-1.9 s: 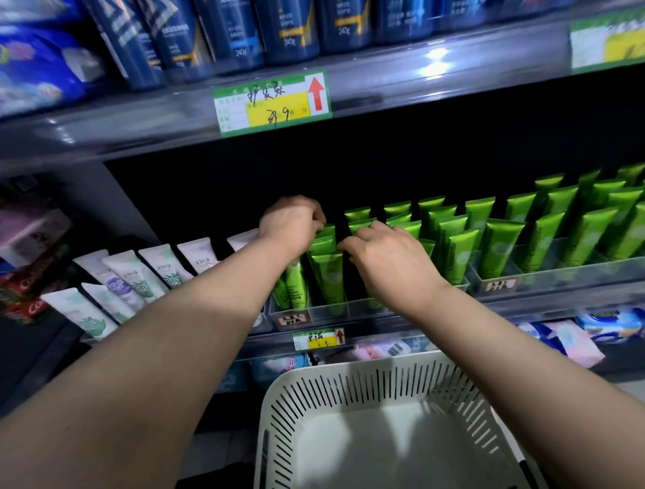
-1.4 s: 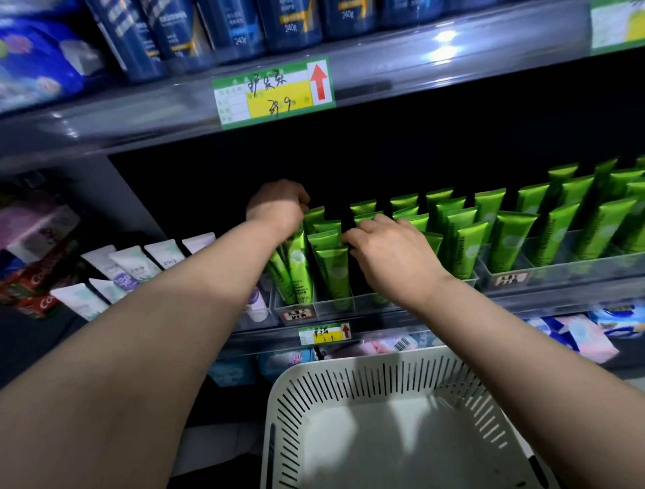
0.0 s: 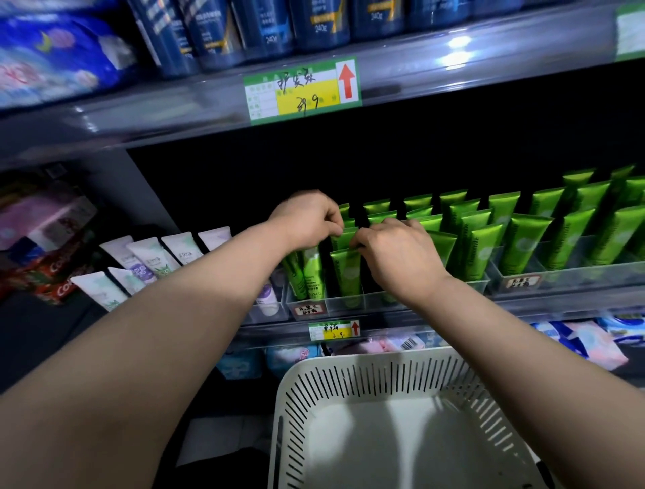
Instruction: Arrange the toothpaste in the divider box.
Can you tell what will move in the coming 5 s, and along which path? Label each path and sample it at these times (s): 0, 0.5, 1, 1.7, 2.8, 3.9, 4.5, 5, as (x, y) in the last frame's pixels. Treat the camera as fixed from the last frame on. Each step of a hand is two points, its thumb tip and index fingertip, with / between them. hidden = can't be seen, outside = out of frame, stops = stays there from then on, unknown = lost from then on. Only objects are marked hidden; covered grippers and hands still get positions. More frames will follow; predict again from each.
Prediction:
green tube: (313, 272) (313, 272) (310, 265) (287, 248) (300, 248) (304, 243) stops
left hand: (342, 228)/(341, 228) (333, 214)/(335, 214) (302, 224)/(313, 213) (270, 231)/(289, 219) (303, 237)/(304, 229) (309, 207)/(322, 195) (311, 226)/(315, 218) (304, 211)/(311, 207)
right hand: (369, 245)/(354, 236) (354, 249)/(351, 231) (347, 251)/(338, 236) (325, 251)/(310, 244) (336, 262)/(321, 252) (333, 241)/(334, 240) (330, 243)/(330, 243) (330, 241)/(323, 235)

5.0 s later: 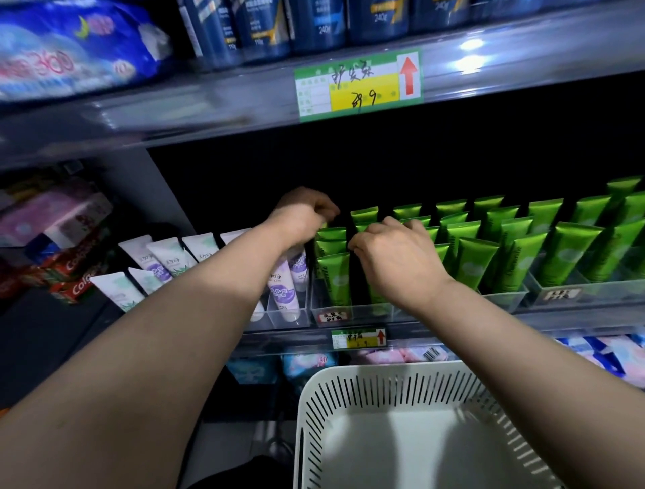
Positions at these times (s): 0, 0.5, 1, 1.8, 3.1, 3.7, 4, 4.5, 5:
left hand: (331, 213)/(337, 209) (309, 210)/(320, 198) (320, 207)/(327, 203) (317, 210)/(331, 205) (387, 285)/(386, 277) (453, 356)/(440, 347) (461, 376)/(437, 365) (428, 354)/(404, 356) (496, 439)/(452, 429)
right hand: (362, 246)/(353, 240) (368, 251)/(360, 246) (365, 258)/(359, 252) (367, 255)/(357, 244) (468, 316)/(449, 307) (535, 363)/(498, 343) (500, 365)/(493, 360) (453, 342)/(453, 341) (545, 448)/(540, 423)

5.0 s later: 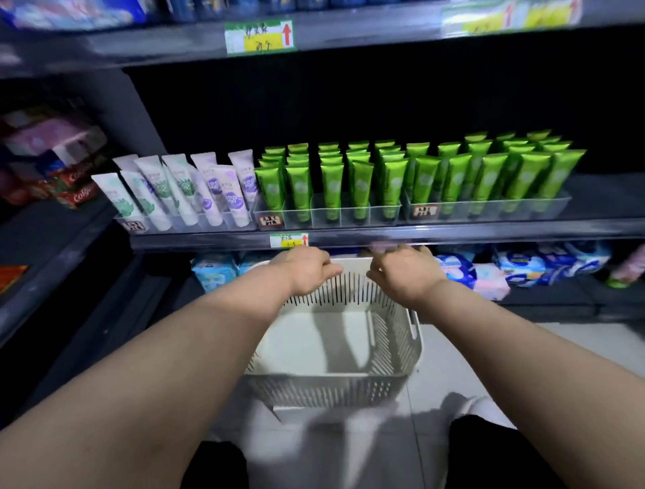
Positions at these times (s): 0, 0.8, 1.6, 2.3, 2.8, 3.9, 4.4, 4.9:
white tube with purple label: (245, 175) (245, 175) (242, 170) (239, 165) (240, 166) (239, 161) stops
left hand: (343, 265)/(325, 270) (230, 292)/(227, 289) (188, 170)/(200, 162) (206, 155)/(204, 150) (194, 140)/(198, 137) (133, 155)/(146, 151) (123, 169)/(142, 166) (124, 173)/(134, 160)
right hand: (366, 268)/(375, 265) (285, 282)/(293, 280) (226, 165)/(225, 159) (239, 151)/(231, 140) (243, 152)/(239, 152) (160, 162)/(168, 157) (171, 165)/(160, 166) (162, 169)/(158, 166)

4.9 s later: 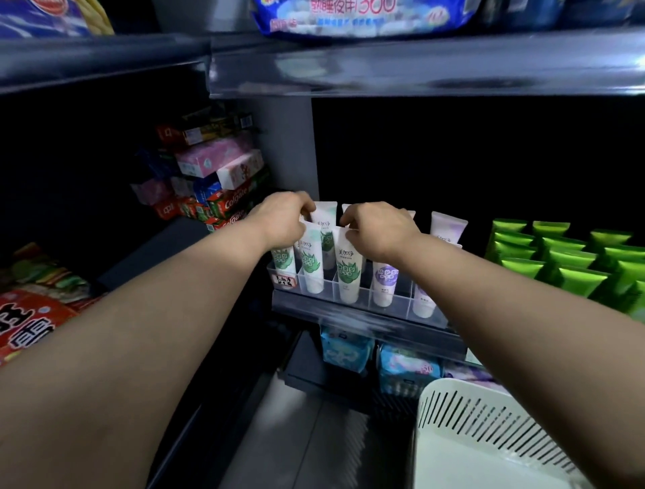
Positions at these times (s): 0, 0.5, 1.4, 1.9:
left hand: (299, 222)/(312, 205) (269, 217)/(288, 211) (289, 198)/(296, 200) (284, 198)/(289, 195)
right hand: (351, 227)/(341, 220) (334, 228)/(324, 213) (316, 220)/(328, 206) (317, 232)/(332, 215)

